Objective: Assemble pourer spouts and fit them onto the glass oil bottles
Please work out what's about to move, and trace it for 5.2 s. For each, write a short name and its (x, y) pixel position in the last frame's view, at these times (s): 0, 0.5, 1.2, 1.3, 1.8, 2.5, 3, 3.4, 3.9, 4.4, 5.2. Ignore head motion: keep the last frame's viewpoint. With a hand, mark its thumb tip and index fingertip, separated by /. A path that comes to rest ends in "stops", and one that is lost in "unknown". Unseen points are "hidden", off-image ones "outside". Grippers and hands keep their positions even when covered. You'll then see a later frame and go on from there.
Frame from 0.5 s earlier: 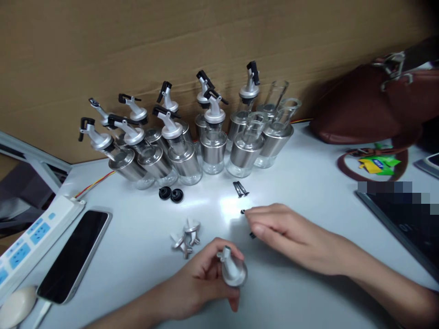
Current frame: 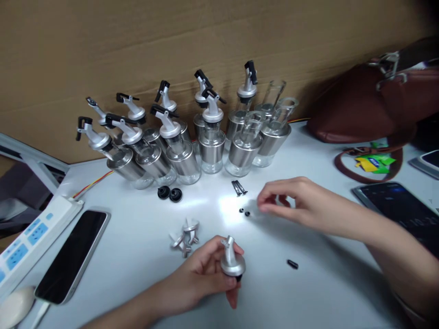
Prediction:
silver pourer spout body: (233, 262) (232, 261) (231, 257) (231, 257) (232, 258) (232, 258) (232, 259) (232, 254) (233, 257) (236, 235) (254, 249)
small black spout cap: (292, 264) (292, 264) (292, 264) (292, 264) (268, 235) (247, 210) (250, 214) (250, 213) (250, 218) stops
black rubber stopper: (237, 278) (237, 277) (237, 272) (237, 272) (238, 273) (238, 274) (238, 274) (237, 269) (223, 261) (226, 237) (242, 249)
left hand: (240, 284)/(242, 260) (239, 281)/(243, 257) (236, 275)/(241, 255) (236, 275)/(242, 255) (238, 273)/(241, 254) (238, 275)/(241, 255) (239, 277)/(243, 256) (234, 268)/(242, 254) (229, 265)/(227, 241) (228, 242)/(228, 230) (253, 262)/(226, 253)
right hand: (261, 212)/(265, 219) (255, 262)/(250, 276) (260, 241)/(269, 249) (265, 247)/(270, 248) (270, 240)/(270, 246) (255, 216)/(240, 209) (246, 218)/(239, 218) (248, 220)/(241, 214) (237, 257)/(241, 249) (240, 237)/(239, 234) (258, 248)/(265, 272)

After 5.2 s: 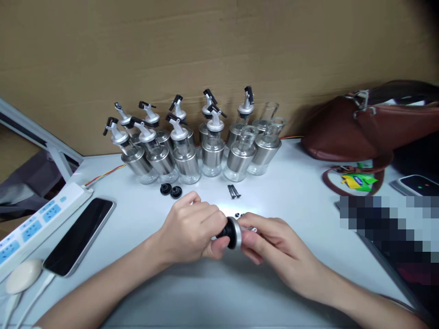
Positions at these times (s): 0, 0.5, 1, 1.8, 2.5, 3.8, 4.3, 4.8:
silver pourer spout body: (236, 233) (247, 251) (244, 269) (240, 257) (237, 251) (240, 208) (242, 203) (241, 203)
black rubber stopper: (227, 232) (237, 248) (230, 267) (227, 255) (226, 251) hidden (169, 183) (170, 186)
black rubber stopper: (176, 192) (176, 192) (176, 192) (176, 192) (176, 192) (185, 191) (187, 199) (182, 191)
left hand: (232, 236)/(214, 238) (237, 230)/(220, 267) (216, 254)/(204, 267) (225, 250)/(215, 253) (218, 236)/(211, 244) (181, 193)/(180, 188) (173, 205)/(181, 192) (179, 191)/(178, 191)
right hand: (238, 230)/(244, 254) (259, 253)/(238, 241) (256, 266)/(240, 252) (250, 257)/(244, 249) (247, 252)/(248, 255) (243, 201)/(241, 228) (246, 198)/(244, 224) (245, 197)/(243, 222)

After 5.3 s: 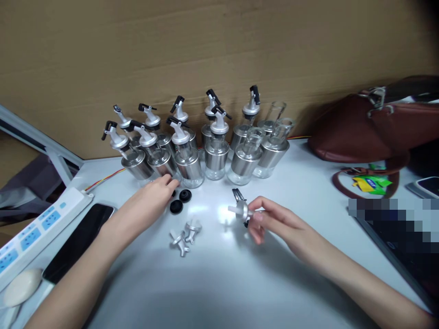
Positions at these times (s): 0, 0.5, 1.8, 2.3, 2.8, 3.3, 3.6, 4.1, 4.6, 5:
silver pourer spout body: (243, 213) (219, 228) (206, 244) (206, 241) (206, 241) (206, 241) (206, 241) (206, 241) hidden hidden
glass oil bottle with steel sleeve: (216, 158) (216, 158) (216, 158) (216, 158) (216, 158) (210, 162) (223, 175) (239, 243) (229, 263) (232, 266)
silver pourer spout with stopper: (219, 123) (219, 123) (219, 123) (219, 123) (219, 123) (216, 132) (241, 141) (253, 174) (213, 203) (220, 206)
black spout lever: (220, 111) (220, 111) (220, 111) (220, 111) (220, 111) (217, 117) (245, 123) (259, 138) (208, 180) (215, 184)
silver pourer spout body: (178, 241) (178, 241) (195, 257) (189, 256) stops
left hand: (169, 193)/(176, 194) (167, 199)/(175, 204) (184, 265)/(192, 247) (197, 299)/(212, 274) unknown
right hand: (248, 213)/(249, 223) (234, 262)/(219, 226) (233, 283)/(207, 255) (236, 274)/(215, 255) (236, 157)/(247, 116) (208, 135)/(213, 125) (234, 150)/(232, 139) (264, 186)/(223, 175) (217, 205)/(200, 199) (202, 220)/(204, 209)

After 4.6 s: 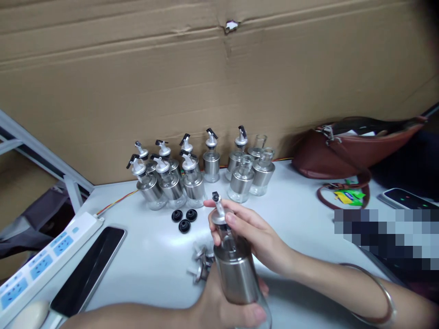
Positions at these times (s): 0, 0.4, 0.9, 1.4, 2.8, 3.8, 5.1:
glass oil bottle with steel sleeve: (237, 274) (241, 277) (240, 279) (244, 286) (243, 273) (245, 273) (219, 181)
silver pourer spout with stopper: (221, 214) (226, 217) (223, 216) (227, 226) (225, 206) (239, 186) (217, 155)
black spout lever: (216, 196) (221, 200) (218, 197) (220, 206) (218, 191) (238, 165) (213, 144)
left hand: (268, 318)/(261, 289) (273, 317)/(262, 286) outside/(265, 305) outside/(265, 302) (276, 320)/(267, 293) (273, 328)/(263, 283) (263, 283)/(255, 265)
right hand: (225, 212)/(211, 212) (215, 225)/(214, 219) (227, 208)/(215, 220) (232, 201)/(215, 230) (224, 189)/(215, 210) (233, 194)/(228, 185) (214, 165)/(214, 154)

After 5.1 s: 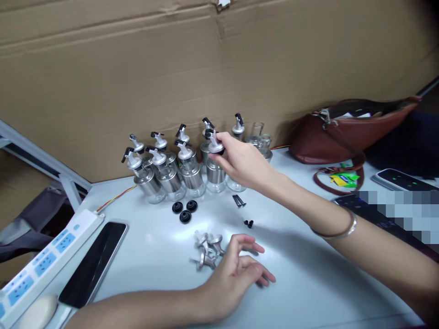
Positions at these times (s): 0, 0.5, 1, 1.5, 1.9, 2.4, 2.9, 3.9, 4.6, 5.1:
silver pourer spout with stopper: (215, 144) (234, 229) (238, 237) (239, 237) (235, 240) (236, 249) (243, 253) (254, 277) (254, 272) (253, 264)
black spout lever: (210, 133) (226, 217) (240, 222) (239, 226) (235, 226) (238, 235) (253, 248) (251, 261) (259, 222) (263, 201)
left hand: (264, 263)/(256, 248) (247, 246)/(247, 238) (230, 231)/(251, 255) (246, 240)/(249, 256) (241, 239)/(247, 255) (243, 248)/(248, 291) (249, 251)/(253, 298) (288, 310)/(253, 296) (283, 287)/(260, 309) (283, 283)/(260, 268)
right hand: (212, 154)/(211, 143) (231, 246)/(236, 228) (246, 228)/(238, 218) (248, 231)/(227, 219) (247, 235)/(226, 219) (245, 247)/(230, 230) (255, 261)/(235, 238) (252, 268)/(237, 251) (246, 255)/(254, 261) (257, 188)/(259, 202)

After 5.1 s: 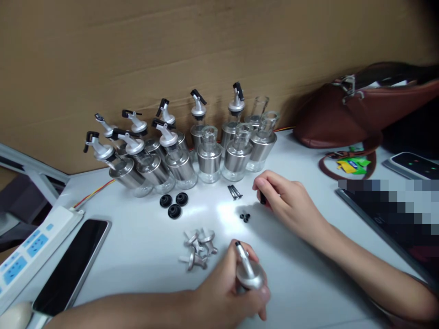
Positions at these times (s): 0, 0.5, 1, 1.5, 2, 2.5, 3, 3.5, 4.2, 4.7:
silver pourer spout with stopper: (248, 271) (248, 269) (248, 268) (248, 268) (248, 268) (248, 268) (248, 268) (247, 268) (248, 268) (244, 263)
black spout lever: (263, 196) (248, 193) (244, 191) (237, 193) (235, 191) (235, 194) (234, 191) (233, 189) (238, 187) (239, 187)
left hand: (285, 302)/(256, 274) (274, 284)/(254, 270) (274, 284)/(254, 270) (274, 284)/(255, 271) (276, 286)/(255, 272) (274, 286)/(255, 272) (275, 285)/(255, 272) (275, 284)/(255, 270) (274, 284)/(254, 271) (270, 277)/(245, 264)
right hand: (256, 181)/(258, 197) (249, 184)/(242, 184) (253, 194)/(236, 188) (237, 199)/(232, 192) (234, 197)/(231, 201) (238, 201)/(231, 194) (238, 199)/(234, 199) (237, 195)/(233, 198) (239, 193)/(236, 198) (240, 195)/(239, 198)

